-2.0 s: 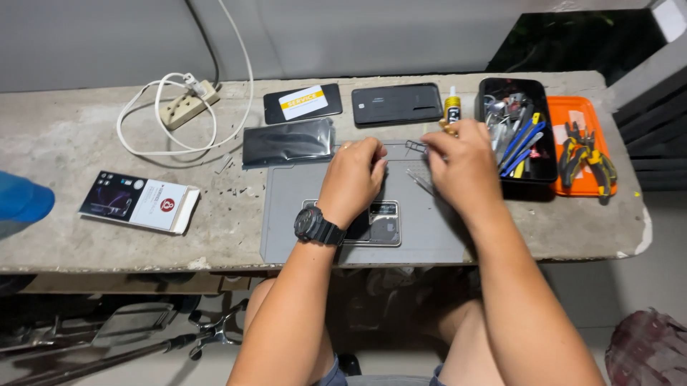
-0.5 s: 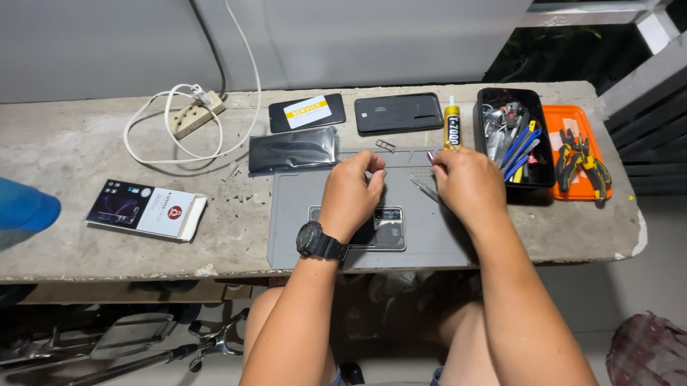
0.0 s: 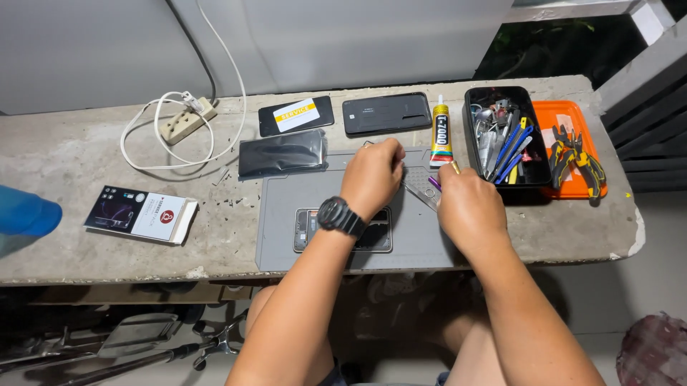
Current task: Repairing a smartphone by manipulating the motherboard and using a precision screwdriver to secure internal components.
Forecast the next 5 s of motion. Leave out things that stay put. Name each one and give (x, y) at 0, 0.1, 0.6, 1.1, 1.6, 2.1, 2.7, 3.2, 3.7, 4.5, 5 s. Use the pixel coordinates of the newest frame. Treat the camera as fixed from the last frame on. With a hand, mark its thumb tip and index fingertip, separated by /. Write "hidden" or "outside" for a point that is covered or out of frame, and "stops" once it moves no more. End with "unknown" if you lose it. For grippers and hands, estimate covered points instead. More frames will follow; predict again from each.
opened smartphone: (346, 232) (346, 232) (346, 232) (349, 231) (338, 232) (326, 241) (325, 251) (324, 248) (314, 261) (317, 251) (329, 237)
gold precision screwdriver: (455, 168) (458, 169) (434, 172) (406, 175) (403, 188) (364, 209) (350, 208) (366, 197) (343, 196) (389, 175) (397, 194)
left hand: (397, 165)/(397, 159) (404, 157)/(406, 153) (389, 176)/(387, 172) (369, 252)/(360, 209) (361, 248)/(352, 216) (358, 232)/(354, 210) (328, 233)/(317, 244) (344, 225)/(332, 235) (326, 241)/(320, 247) (313, 236)/(312, 224) (347, 259)/(336, 204)
right hand: (453, 193)/(444, 187) (454, 194)/(447, 187) (441, 185)/(410, 152) (406, 182)/(393, 165) (404, 189)/(389, 165) (355, 207)/(358, 180) (333, 213)/(359, 160) (353, 206)/(376, 161) (333, 211)/(353, 161) (382, 182)/(404, 138) (389, 202)/(410, 163)

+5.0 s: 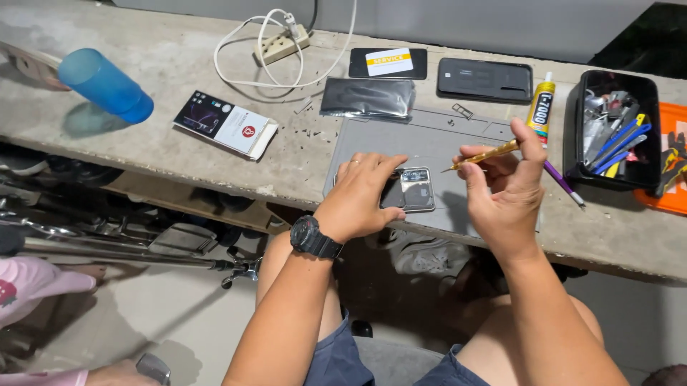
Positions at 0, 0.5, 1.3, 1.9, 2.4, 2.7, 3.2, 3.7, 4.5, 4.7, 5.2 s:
gold precision screwdriver: (483, 157) (462, 152) (438, 150) (433, 148) (432, 137) (437, 141) (438, 138) (435, 146) (489, 142) (497, 152) (522, 156)
left hand: (402, 216)/(405, 159) (400, 222)/(408, 148) (402, 223)/(402, 151) (404, 223)/(403, 155) (422, 158)/(435, 119) (435, 156)/(436, 127) (436, 172)/(427, 156) (418, 170)/(417, 171) (420, 164)/(408, 166) (413, 155)/(405, 160) (410, 153)/(406, 163)
right hand: (469, 165)/(511, 125) (446, 161)/(490, 120) (428, 157)/(441, 120) (430, 153)/(426, 118) (428, 143)/(425, 113) (423, 145)/(425, 120) (429, 146)/(433, 111) (436, 151)/(441, 114) (487, 146)/(505, 109) (494, 156)/(510, 119) (521, 157)/(539, 122)

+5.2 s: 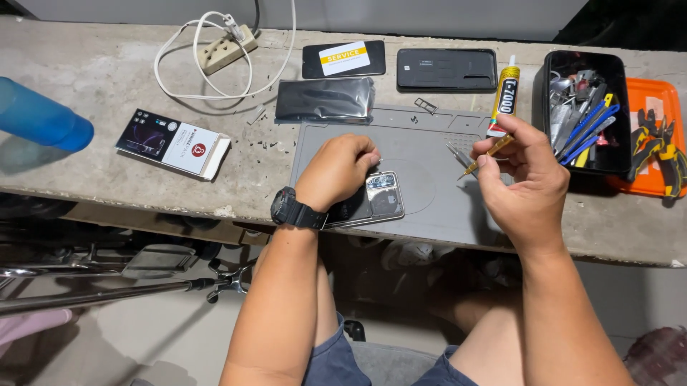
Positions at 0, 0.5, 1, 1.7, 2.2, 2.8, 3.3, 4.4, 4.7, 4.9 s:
gold precision screwdriver: (486, 155) (489, 155) (509, 146) (476, 147) (422, 151) (410, 150) stops
left hand: (374, 155)/(372, 166) (377, 146)/(371, 161) (465, 115)/(457, 114) (369, 229)/(372, 160) (370, 238)/(370, 167) (371, 237)/(367, 173) (394, 204)/(388, 155) (396, 176)/(391, 170) (392, 174)/(388, 175) (389, 176)/(385, 174)
right hand: (486, 156)/(500, 118) (488, 155)/(501, 117) (508, 146)/(537, 105) (469, 154)/(493, 108) (409, 158)/(433, 114) (397, 156)/(409, 121) (404, 151)/(395, 118) (400, 146)/(401, 117) stops

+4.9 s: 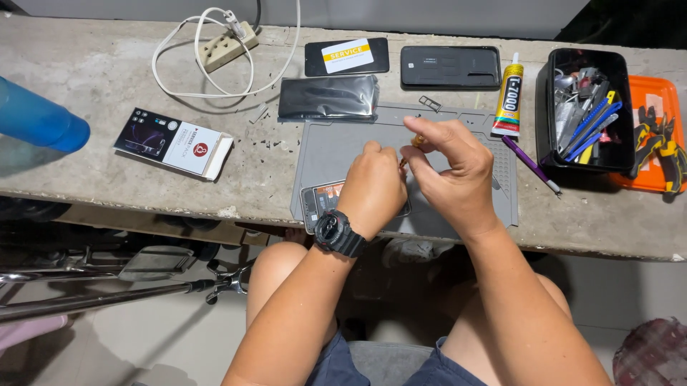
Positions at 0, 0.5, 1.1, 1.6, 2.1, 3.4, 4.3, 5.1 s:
opened smartphone: (355, 202) (355, 200) (355, 200) (361, 196) (363, 198) (348, 154) (328, 136) (361, 133)
gold precision screwdriver: (414, 147) (452, 134) (429, 152) (434, 177) (428, 164) (403, 168) (403, 168) (428, 159)
left hand: (394, 174)/(389, 172) (394, 169)/(384, 171) (380, 155)/(380, 158) (380, 226)/(370, 170) (364, 248)/(376, 165) (334, 132)/(336, 140) (328, 130)/(333, 132) (378, 161)/(362, 109)
right hand: (409, 145)/(409, 118) (458, 130)/(473, 97) (433, 162)/(426, 142) (481, 166)/(474, 155) (437, 173)/(423, 166) (426, 152)/(401, 147) (432, 121)/(437, 124) (427, 177)/(422, 153)

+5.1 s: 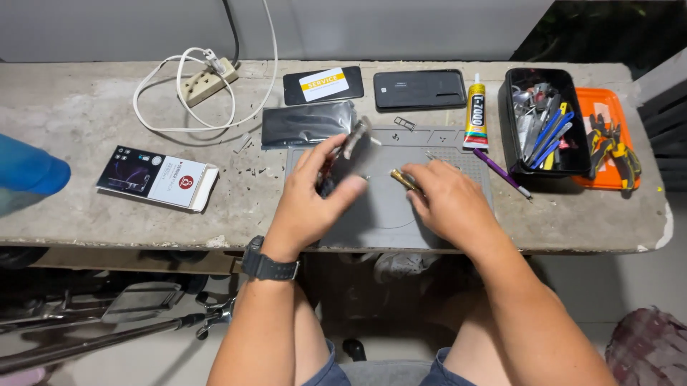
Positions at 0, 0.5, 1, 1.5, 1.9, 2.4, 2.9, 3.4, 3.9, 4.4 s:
opened smartphone: (346, 159) (354, 186) (360, 196) (359, 198) (357, 199) (356, 199) (349, 202) (351, 202) stops
gold precision screwdriver: (411, 186) (462, 150) (437, 154) (412, 162) (404, 165) (403, 162) (402, 160) (403, 163) (403, 163) (410, 158)
left hand: (365, 185)/(345, 137) (360, 202)/(356, 159) (369, 206)/(371, 166) (372, 208)/(370, 169) (383, 224)/(368, 177) (390, 213)/(374, 170) (403, 176)/(402, 149) (398, 186)/(392, 176) (389, 196)/(380, 167) (350, 225)/(352, 180)
right hand: (411, 196)/(405, 174) (458, 148)/(457, 139) (426, 161)/(441, 125) (409, 164)/(418, 132) (398, 169)/(399, 142) (399, 167)/(398, 137) (395, 165)/(399, 134) (395, 166)/(391, 144) (398, 164)/(404, 133) (401, 164)/(412, 130)

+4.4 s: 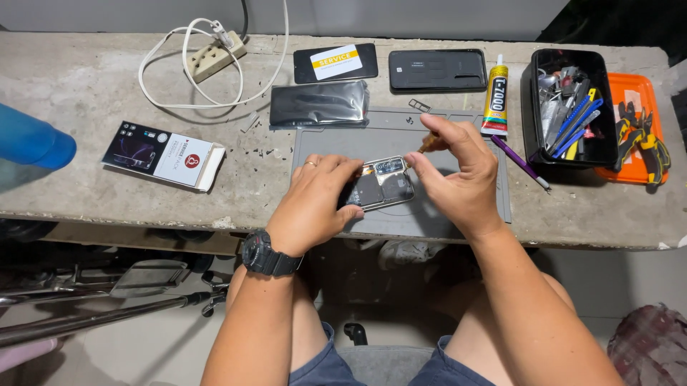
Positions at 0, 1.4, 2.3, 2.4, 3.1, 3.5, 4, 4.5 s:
opened smartphone: (364, 187) (357, 194) (366, 169) (366, 169) (366, 168) (343, 140) (335, 162) (359, 184)
gold precision screwdriver: (427, 146) (446, 172) (438, 182) stops
left hand: (358, 213)/(361, 166) (352, 195)/(349, 184) (355, 188)/(359, 180) (355, 189)/(360, 180) (355, 187)/(360, 176) (339, 154)/(337, 141) (324, 156)/(323, 147) (354, 176)/(352, 167)
right hand: (414, 151)/(428, 115) (447, 172)/(433, 162) (448, 157)/(422, 131) (442, 157)/(415, 130) (436, 146)/(412, 138) (428, 158)/(424, 155) (416, 156)/(419, 157) (467, 122)/(468, 124)

